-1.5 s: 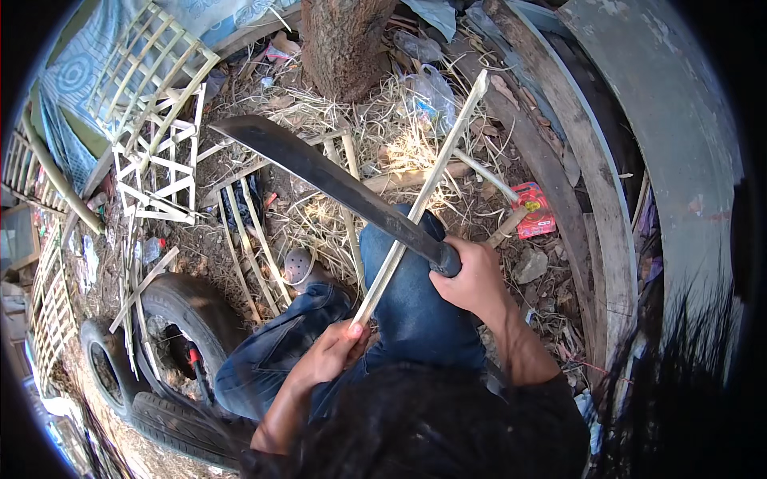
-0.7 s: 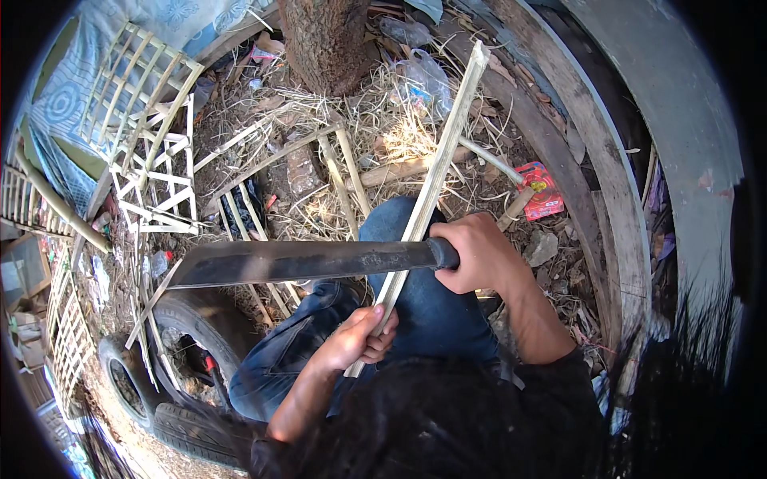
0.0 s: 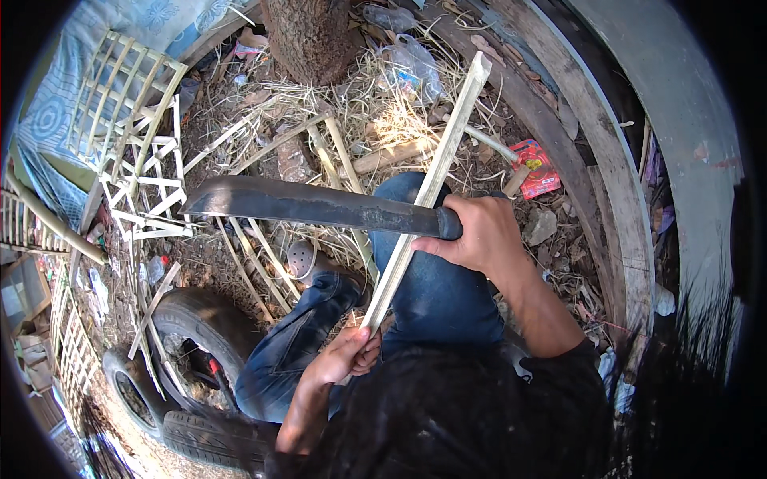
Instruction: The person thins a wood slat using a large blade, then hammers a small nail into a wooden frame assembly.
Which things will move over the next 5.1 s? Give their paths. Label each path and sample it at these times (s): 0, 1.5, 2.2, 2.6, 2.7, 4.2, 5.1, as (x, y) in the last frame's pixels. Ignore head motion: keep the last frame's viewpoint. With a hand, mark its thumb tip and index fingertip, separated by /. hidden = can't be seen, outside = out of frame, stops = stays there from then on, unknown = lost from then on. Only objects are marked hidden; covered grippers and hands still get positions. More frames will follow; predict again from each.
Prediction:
large dark machete: (342, 208) (386, 203) (375, 189) (354, 199) (361, 169) (443, 112) (480, 95)
pale bamboo slat: (425, 201) (440, 240) (402, 291) (386, 311) (381, 292) (398, 237) (398, 215)
left hand: (362, 325)/(365, 351) (365, 366)/(365, 391) (310, 418)/(308, 443) (303, 433)/(309, 452) (314, 420)/(318, 439) (345, 371)/(342, 393) (347, 351)/(343, 376)
right hand: (413, 248)/(454, 221) (453, 233)/(497, 210) (454, 233)/(493, 199) (444, 240)/(480, 205) (438, 235)/(477, 205) (510, 179)/(540, 167) (520, 162)/(530, 179)

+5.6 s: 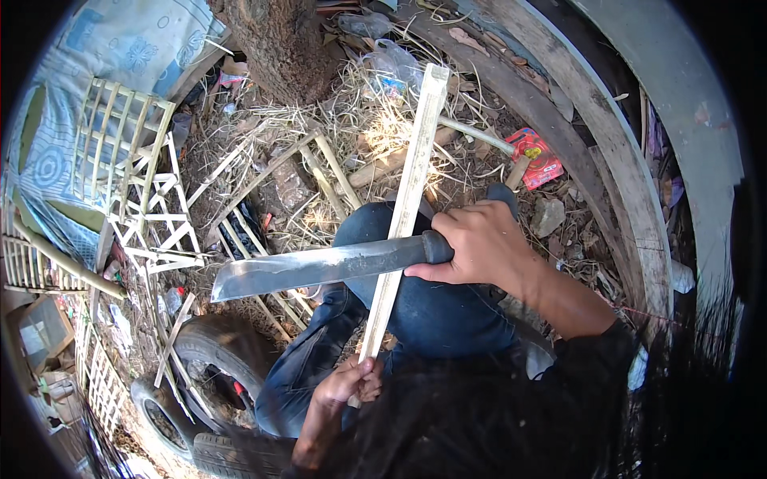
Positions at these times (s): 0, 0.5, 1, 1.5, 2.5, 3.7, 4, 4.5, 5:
large dark machete: (354, 260) (400, 102) (439, 88) (519, 61) (412, 131) (415, 133) (429, 116) (401, 170) (520, 77)
pale bamboo slat: (401, 228) (410, 228) (433, 222) (430, 226) (428, 238) (433, 240) (432, 240) (434, 242) (438, 239)
left hand: (366, 358)/(364, 380) (372, 365)/(367, 384) (382, 359)/(377, 383) (378, 361)/(378, 383) (383, 362)/(377, 388) (378, 372)/(380, 392) (382, 375)/(383, 394) (383, 372)/(380, 395) (377, 376)/(376, 399)
right hand: (417, 268)/(452, 235) (472, 138)/(506, 123) (503, 138)/(532, 135) (548, 119)/(563, 124) (473, 166)/(506, 149) (487, 168)/(507, 158) (487, 157)/(512, 147) (487, 168)/(502, 154) (548, 130)/(558, 144)

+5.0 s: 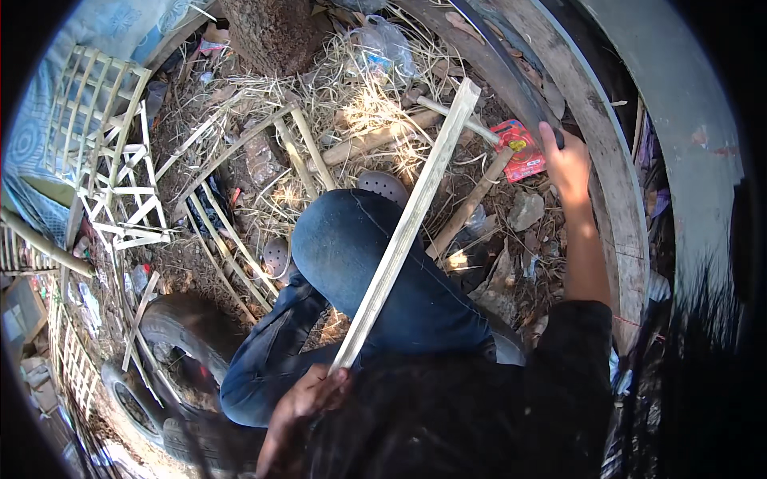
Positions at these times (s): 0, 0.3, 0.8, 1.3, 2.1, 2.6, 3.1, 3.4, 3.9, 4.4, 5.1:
large dark machete: (509, 66) (502, 82) (347, 151) (533, 52) (417, 103) (341, 189) (425, 120) (398, 114) (442, 65) (351, 189) (397, 112)
pale bamboo slat: (409, 228) (404, 216) (397, 226) (403, 232) (409, 227) (401, 221) (424, 228) (402, 224) (426, 211) (407, 212) (419, 209)
left hand: (342, 370)/(341, 393) (339, 364)/(343, 387) (336, 365)/(340, 387) (342, 374)/(344, 396) (349, 362)/(348, 387) (360, 361)/(347, 359) (358, 370)/(352, 377) (345, 364)/(340, 372) (359, 345)/(351, 350) (349, 352)/(342, 359) (348, 349)/(345, 347)
right hand: (533, 122)/(542, 137) (506, 147)/(504, 172) (425, 197)/(466, 183) (542, 112)/(546, 130) (490, 139)/(516, 126) (420, 211)/(461, 180) (498, 164)/(527, 142) (473, 175)/(509, 147) (503, 125)/(536, 126) (454, 198)/(478, 182) (516, 179)/(527, 169)

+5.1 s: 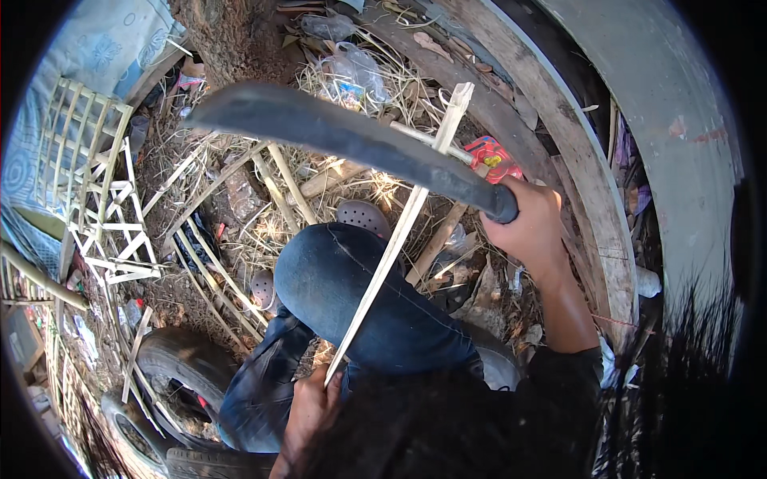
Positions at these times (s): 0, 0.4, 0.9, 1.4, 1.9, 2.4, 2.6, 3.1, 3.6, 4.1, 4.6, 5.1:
large dark machete: (372, 144) (545, 47) (455, 110) (376, 182) (326, 219) (312, 248) (311, 255) (342, 175) (416, 85) (514, 16) (465, 81) (298, 214)
pale bamboo slat: (400, 236) (403, 243) (407, 252) (416, 248) (376, 249) (374, 256) (378, 264) (374, 263) (392, 259) (381, 265) (378, 250) (355, 254)
left hand: (337, 375)/(335, 373) (330, 380)/(321, 373) (316, 371)/(309, 372) (341, 373)/(311, 367) (344, 390)/(345, 388) (336, 386)/(330, 385) (334, 384)/(327, 385) (338, 392)/(330, 397) (334, 387)/(326, 392) (336, 395)/(332, 400) (328, 382)/(333, 388) (346, 388)/(333, 371)
right hand: (493, 203)/(504, 192) (562, 126)/(572, 126) (541, 173)/(551, 164) (507, 229)/(519, 216) (439, 245)/(442, 224) (422, 257)/(426, 235) (421, 265)/(426, 237) (463, 204)/(471, 186) (506, 196)/(511, 185) (539, 98)/(545, 95) (499, 202)/(506, 204) (420, 251)/(430, 235)

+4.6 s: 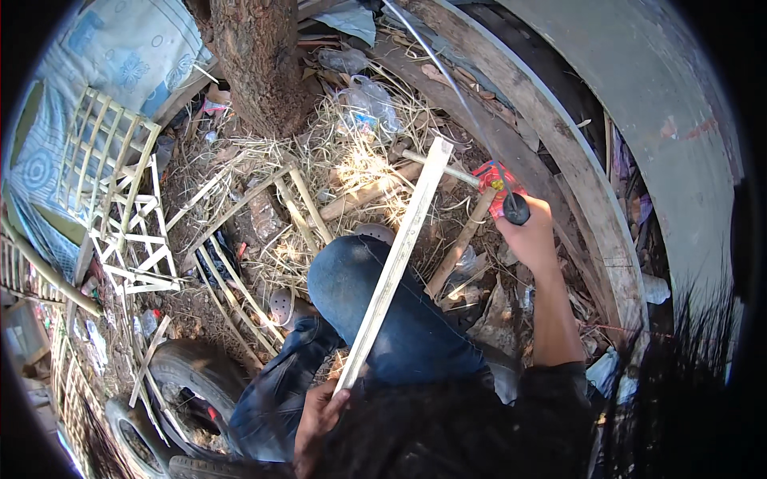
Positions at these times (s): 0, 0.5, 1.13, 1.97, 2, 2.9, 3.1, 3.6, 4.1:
large dark machete: (467, 110) (326, 225) (452, 89) (344, 223) (343, 245) (468, 117) (369, 165) (560, 72) (361, 193)
pale bamboo slat: (394, 266) (373, 270) (399, 271) (384, 262) (384, 264) (398, 267) (397, 269) (373, 278) (390, 275)
left hand: (344, 389)/(348, 396) (360, 394)/(349, 379) (363, 391)/(352, 379) (353, 388)/(353, 396) (356, 392)/(356, 400) (335, 392)/(332, 386) (328, 393)/(324, 386) (324, 403)/(311, 386) (319, 389)/(310, 382)
right hand: (501, 216)/(508, 218) (432, 259)/(440, 245) (506, 183)/(509, 176) (441, 213)/(443, 196) (443, 203)/(445, 188) (440, 235)/(446, 235) (452, 245)/(461, 236) (564, 143)/(570, 144) (473, 235)/(479, 221)

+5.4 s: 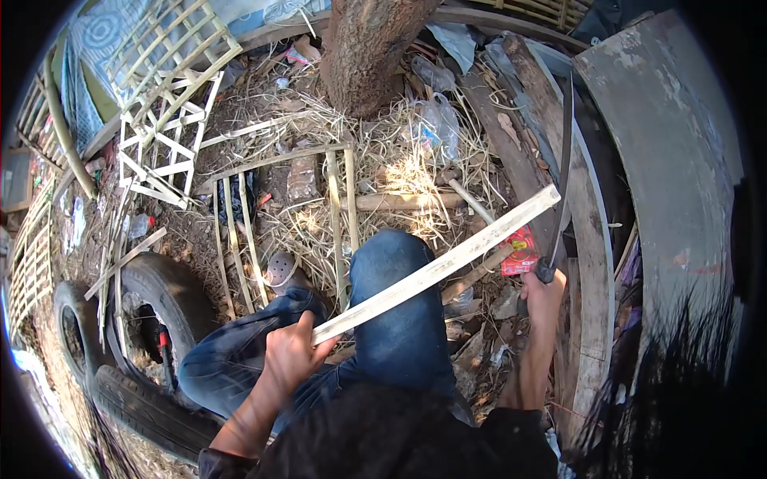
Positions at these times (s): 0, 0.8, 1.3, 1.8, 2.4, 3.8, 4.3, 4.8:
large dark machete: (564, 180) (422, 165) (399, 175) (375, 187) (324, 266) (378, 156) (316, 229) (316, 224)
pale bamboo slat: (437, 269) (248, 153) (260, 157) (317, 157) (419, 201) (333, 202) (334, 191) (343, 192)
left hand: (332, 338)/(309, 330) (269, 261)/(291, 270) (273, 258)/(308, 262) (317, 266)/(336, 281) (380, 302)/(382, 322) (305, 304)/(317, 323) (304, 287)/(338, 302) (315, 295)/(343, 299)
right hand: (528, 271)/(533, 275) (460, 268)/(474, 257) (478, 274)/(489, 273) (441, 279)/(457, 271) (418, 298)/(440, 279) (441, 232)/(457, 221) (414, 259)/(428, 241) (415, 260)/(430, 240)

